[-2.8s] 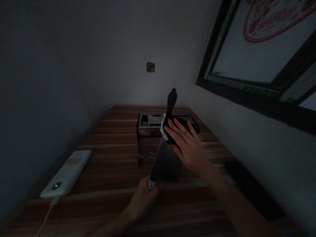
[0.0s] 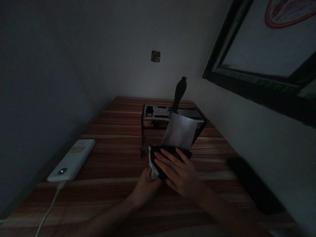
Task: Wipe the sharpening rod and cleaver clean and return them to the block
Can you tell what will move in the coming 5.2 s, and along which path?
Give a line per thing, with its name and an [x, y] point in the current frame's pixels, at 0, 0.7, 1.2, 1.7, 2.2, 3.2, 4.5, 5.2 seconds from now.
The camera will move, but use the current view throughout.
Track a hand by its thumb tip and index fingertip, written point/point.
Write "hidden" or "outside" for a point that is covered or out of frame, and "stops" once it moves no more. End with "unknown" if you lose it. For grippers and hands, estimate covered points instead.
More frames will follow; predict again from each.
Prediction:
black cloth with white edge: [168, 161] [176, 141] [181, 125] [184, 120] [181, 130] [169, 163] [166, 171] [173, 150]
left hand: [163, 179]/[164, 176] [165, 174]/[161, 177] [166, 175]/[163, 177] [166, 175]/[163, 178] [165, 174]/[165, 176] [164, 179]/[166, 175] [164, 176]/[166, 164] [163, 177]/[161, 178]
right hand: [165, 174]/[155, 161] [170, 155]/[161, 141] [176, 138]/[167, 124] [176, 133]/[169, 118] [174, 145]/[166, 128] [164, 177]/[155, 163] [160, 186]/[152, 169] [169, 164]/[159, 149]

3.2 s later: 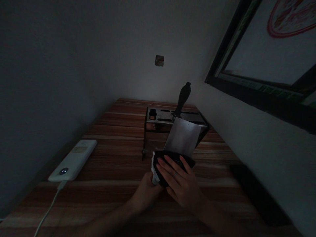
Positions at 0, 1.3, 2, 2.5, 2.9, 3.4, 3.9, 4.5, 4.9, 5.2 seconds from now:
black cloth with white edge: [171, 167] [167, 175] [175, 154] [186, 132] [188, 124] [187, 132] [178, 159] [169, 178] stops
left hand: [165, 183]/[167, 180] [165, 180]/[167, 169] [165, 182]/[162, 182] [167, 178]/[163, 182] [166, 179]/[163, 182] [167, 179]/[163, 183] [165, 182]/[164, 182] [165, 180]/[168, 169] [164, 179]/[168, 171] [165, 181]/[169, 168]
right hand: [166, 181]/[157, 166] [162, 191]/[154, 173] [171, 169]/[161, 153] [179, 146]/[171, 130] [181, 137]/[174, 120] [179, 147]/[172, 131] [172, 175]/[163, 158] [161, 198]/[154, 176] stops

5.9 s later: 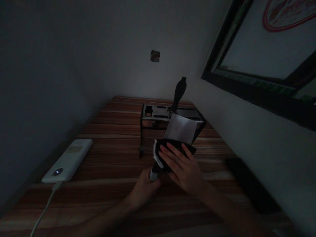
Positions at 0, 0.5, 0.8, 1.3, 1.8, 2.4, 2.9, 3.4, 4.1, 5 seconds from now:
black cloth with white edge: [173, 155] [183, 131] [186, 121] [184, 125] [176, 151] [167, 175] [167, 175] [170, 164] [182, 135] [185, 121]
left hand: [162, 179]/[161, 178] [165, 176]/[160, 179] [165, 176]/[159, 179] [165, 176]/[160, 179] [162, 178]/[160, 178] [163, 178]/[167, 171] [163, 177]/[168, 171] [161, 180]/[163, 177] [164, 177]/[160, 178] [164, 177]/[159, 179]
right hand: [167, 169]/[159, 153] [175, 145]/[169, 130] [177, 135]/[172, 118] [176, 139]/[170, 123] [169, 166]/[162, 150] [163, 189]/[153, 174] [163, 191]/[153, 174] [166, 179]/[157, 163] [176, 149]/[169, 135] [176, 134]/[170, 118]

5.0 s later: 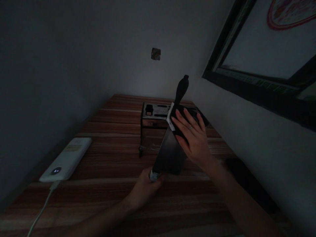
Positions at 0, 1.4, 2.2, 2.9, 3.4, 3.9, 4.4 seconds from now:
black cloth with white edge: [187, 120] [168, 174] [169, 172] [176, 151] [185, 129] [188, 121] [186, 122]
left hand: [165, 177]/[160, 179] [163, 177]/[167, 173] [163, 177]/[169, 171] [161, 178]/[159, 178] stops
right hand: [177, 134]/[171, 118] [164, 191]/[153, 174] [162, 189]/[153, 172] [171, 164]/[161, 150] [177, 144]/[170, 129] [179, 134]/[173, 118] [178, 137]/[173, 119]

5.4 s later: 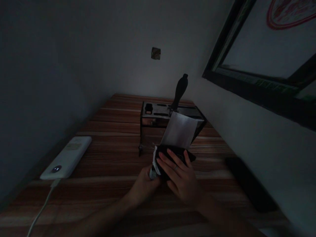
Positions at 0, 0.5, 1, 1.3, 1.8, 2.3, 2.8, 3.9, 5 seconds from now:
black cloth with white edge: [172, 161] [168, 173] [168, 172] [169, 169] [175, 153] [183, 133] [186, 120] [177, 149] [168, 173]
left hand: [160, 178]/[162, 176] [163, 176]/[168, 172] [163, 176]/[168, 169] [163, 176]/[166, 172] [160, 178]/[161, 176] [164, 174]/[160, 177] [164, 175]/[158, 177] [161, 177]/[159, 177] [163, 176]/[168, 171]
right hand: [166, 177]/[157, 161] [161, 192]/[152, 173] [161, 192]/[152, 173] [163, 188]/[154, 169] [169, 170]/[160, 153] [176, 148]/[168, 132] [179, 134]/[171, 118] [170, 164]/[162, 147] [161, 192]/[152, 173]

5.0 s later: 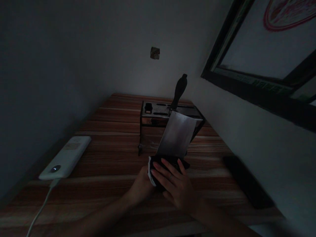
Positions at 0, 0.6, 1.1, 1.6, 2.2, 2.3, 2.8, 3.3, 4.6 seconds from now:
black cloth with white edge: [167, 171] [171, 159] [179, 138] [183, 123] [184, 119] [184, 119] [178, 142] [167, 171] [175, 145]
left hand: [163, 174]/[167, 170] [159, 177]/[160, 176] [163, 172]/[160, 174] [163, 173]/[159, 176] [163, 173]/[159, 176] [163, 173]/[158, 176] [162, 174]/[160, 176] [162, 175]/[165, 172] [162, 173]/[159, 175]
right hand: [161, 190]/[152, 172] [165, 173]/[156, 159] [172, 152]/[164, 137] [176, 137]/[169, 122] [176, 132]/[170, 115] [175, 134]/[170, 116] [170, 157]/[162, 141] [161, 187]/[151, 170] [170, 159]/[161, 145]

